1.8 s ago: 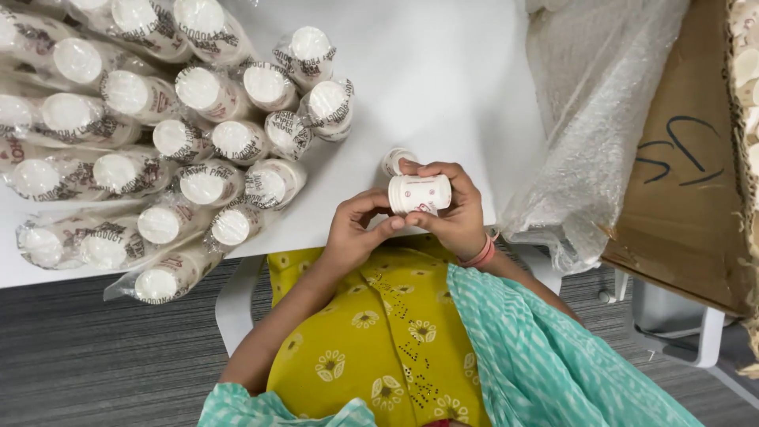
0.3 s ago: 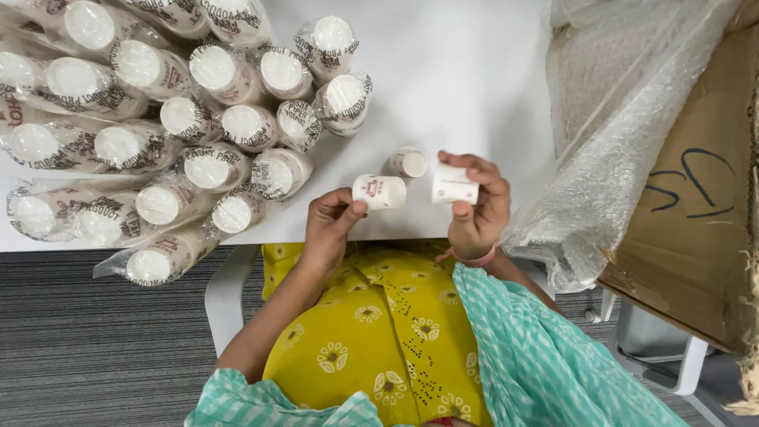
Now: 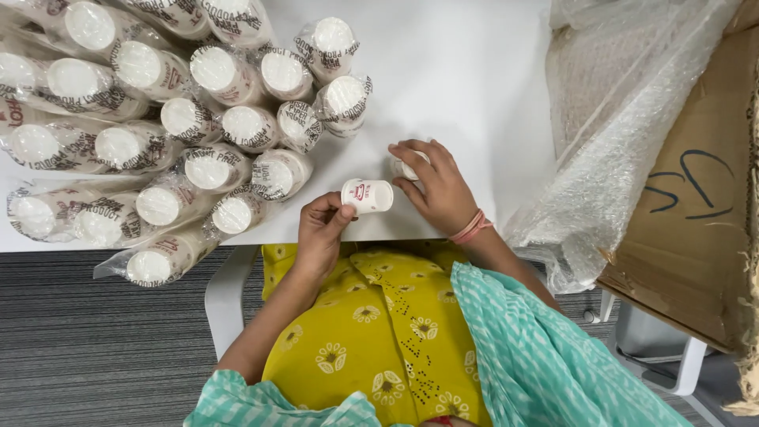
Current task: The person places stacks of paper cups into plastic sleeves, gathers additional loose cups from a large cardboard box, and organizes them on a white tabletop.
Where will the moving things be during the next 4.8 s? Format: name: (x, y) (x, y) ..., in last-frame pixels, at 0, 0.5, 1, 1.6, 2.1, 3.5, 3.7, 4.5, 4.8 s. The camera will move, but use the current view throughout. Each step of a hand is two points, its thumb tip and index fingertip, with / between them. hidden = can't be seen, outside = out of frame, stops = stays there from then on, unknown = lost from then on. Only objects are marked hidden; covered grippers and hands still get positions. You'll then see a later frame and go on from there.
short stack of paper cups: (366, 196) (383, 200) (374, 204) hidden hidden hidden hidden hidden hidden
stack of paper cups: hidden hidden hidden hidden hidden hidden outside (382, 223) (393, 235)
left hand: (351, 208)/(352, 212) (367, 212)/(367, 216) (359, 211)/(360, 216) (369, 199)/(370, 188) (367, 204)/(368, 193) (391, 210)/(392, 201) (398, 221)/(400, 207) (395, 247)/(379, 203) (400, 258)/(391, 210)
right hand: (399, 184)/(404, 150) (425, 223)/(433, 192) (402, 218)/(416, 180) (400, 195)/(400, 152) (653, 311)/(664, 288) unknown

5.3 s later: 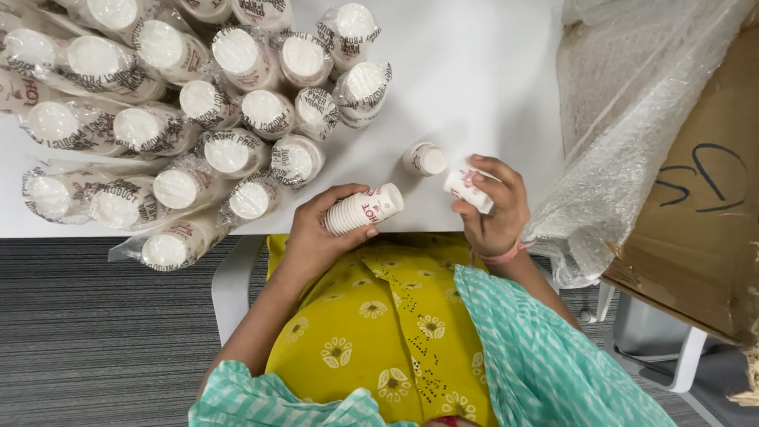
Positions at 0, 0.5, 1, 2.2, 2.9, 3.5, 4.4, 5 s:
stack of paper cups: (363, 210) (385, 212) (394, 217) (375, 207) (381, 215) (384, 218) (380, 212) (382, 223)
left hand: (378, 234)/(368, 194) (397, 235)/(388, 193) (398, 238)/(396, 202) (385, 225)/(379, 196) (385, 229)/(383, 204) (384, 230)/(390, 197) (381, 228)/(382, 195) (381, 229)/(387, 204)
right hand: (446, 203)/(468, 172) (428, 203)/(434, 164) (417, 244)/(418, 202) (439, 174)/(454, 147) (445, 215)/(463, 178) (402, 237)/(408, 197) (421, 175)/(432, 136) (451, 217)/(479, 181)

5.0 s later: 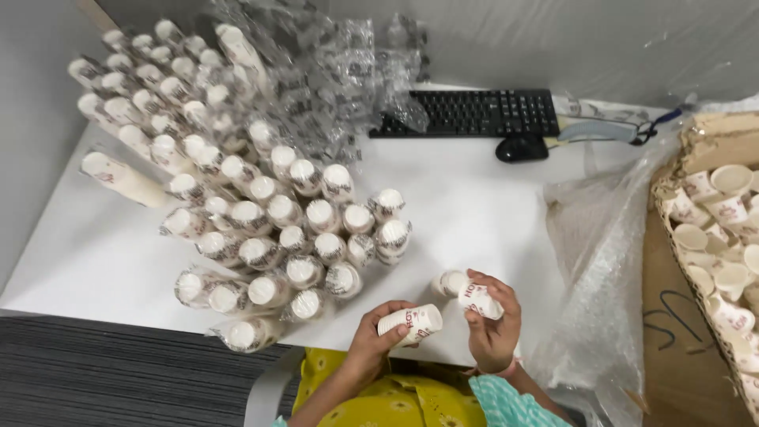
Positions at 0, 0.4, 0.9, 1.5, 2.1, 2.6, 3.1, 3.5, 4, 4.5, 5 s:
stack of paper cups: (409, 323) (401, 311) (418, 316) (407, 309) (404, 312) (403, 312) (403, 309) (411, 305) stops
left hand: (408, 325)/(414, 308) (398, 313)/(405, 295) (412, 322)/(415, 302) (405, 314)/(406, 298) (407, 318)/(406, 302) (402, 315)/(405, 299) (398, 310)/(404, 296) (407, 315)/(412, 291) (400, 312)/(403, 291) (406, 318)/(410, 296) (406, 324)/(401, 297)
right hand: (463, 314)/(482, 285) (438, 294)/(450, 268) (428, 335)/(435, 302) (450, 301)/(464, 270) (459, 309)/(470, 281) (439, 310)/(453, 279) (449, 272)/(458, 250) (422, 324)/(427, 293) (445, 269)/(447, 244) (422, 335)/(428, 306) (443, 284)/(458, 255)

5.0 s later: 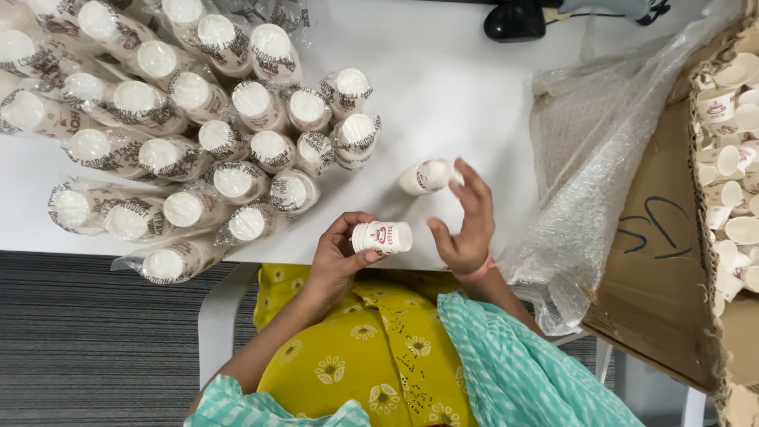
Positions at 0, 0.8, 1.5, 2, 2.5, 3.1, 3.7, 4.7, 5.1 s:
stack of paper cups: (425, 177) (425, 177) (425, 177) (425, 177) (425, 177) (425, 177) (449, 175) (421, 163) (421, 164)
stack of paper cups: (382, 237) (383, 236) (380, 244) (382, 250) (378, 235) (408, 234) hidden hidden hidden
clear printed plastic sleeve: hidden hidden hidden hidden hidden hidden hidden outside (151, 50)
left hand: (378, 253)/(372, 223) (373, 246)/(377, 220) (364, 248)/(379, 229) (368, 252)/(382, 230) (380, 255)/(381, 223) (380, 257)/(381, 204) (329, 277)/(327, 232) outside (13, 82)/outside
right hand: (422, 209)/(443, 176) (426, 205)/(446, 167) (439, 193)/(471, 160) (381, 268)/(387, 229) (450, 197)/(483, 160) (403, 251)/(416, 234) (418, 169)/(436, 162) (391, 176)/(409, 153) (390, 182)/(403, 154)

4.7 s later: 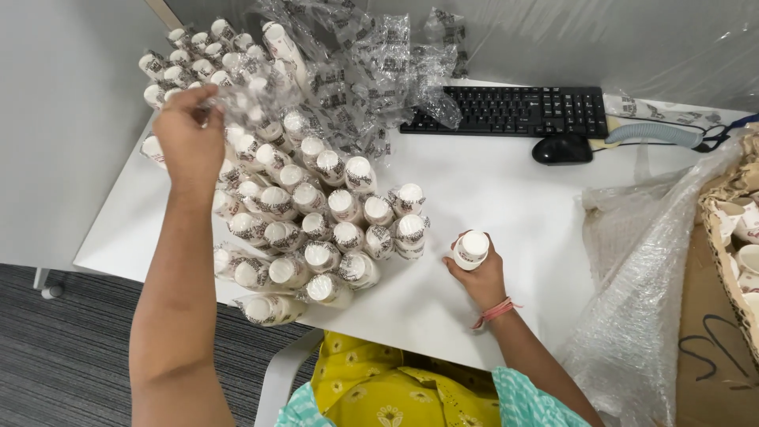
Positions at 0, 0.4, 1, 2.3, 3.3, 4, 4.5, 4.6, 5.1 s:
clear printed plastic sleeve: (251, 109) (298, 173) (479, 284) (415, 335) (453, 294) (516, 240) (500, 242) (499, 243) (487, 246)
left hand: (222, 110)/(220, 90) (238, 188)/(227, 174) (404, 303)/(401, 290) (452, 275)/(455, 281) (474, 223)/(467, 240) (461, 234)/(458, 256) (455, 233)/(452, 251) (454, 234)/(448, 249) (454, 244)/(443, 249)
right hand: (446, 260)/(461, 242) (444, 265)/(456, 243) (540, 291)/(547, 280) (511, 295)/(498, 298) (506, 234)/(498, 258) (503, 262)/(493, 253) (490, 258)/(488, 255) (487, 260)/(490, 262) (482, 262)/(490, 262)

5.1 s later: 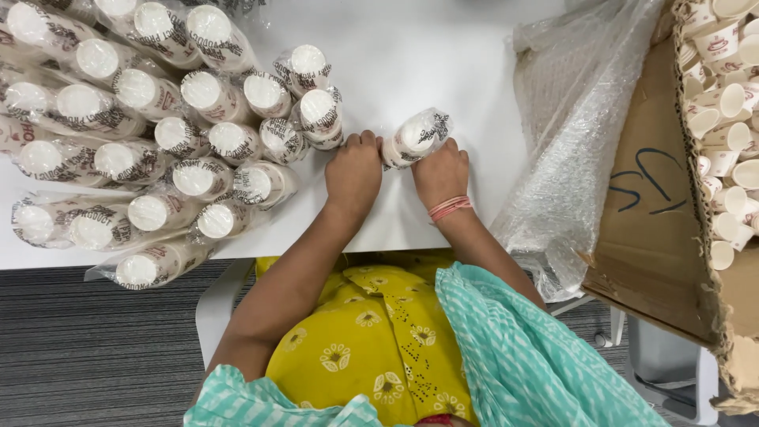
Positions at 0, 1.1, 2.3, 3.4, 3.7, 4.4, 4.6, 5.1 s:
stack of paper cups: (409, 142) (409, 131) (398, 166) (404, 216) (416, 225) (414, 179) (356, 237) (410, 121)
clear printed plastic sleeve: (417, 138) (409, 118) (403, 157) (423, 203) (426, 210) (432, 160) (378, 216) (427, 113)
left hand: (380, 142)/(368, 150) (416, 191)/(414, 213) (392, 187)/(398, 209) (409, 222)/(399, 177) (415, 227)/(405, 189) (393, 239)/(336, 188) (391, 245)/(358, 190) (366, 234)/(342, 195)
right hand: (414, 157)/(422, 155) (435, 174)/(444, 175) (439, 174)/(441, 171) (479, 232)/(492, 222) (400, 236)/(409, 212) (465, 169)/(456, 160) (416, 200)/(399, 188) (397, 134)/(405, 111)

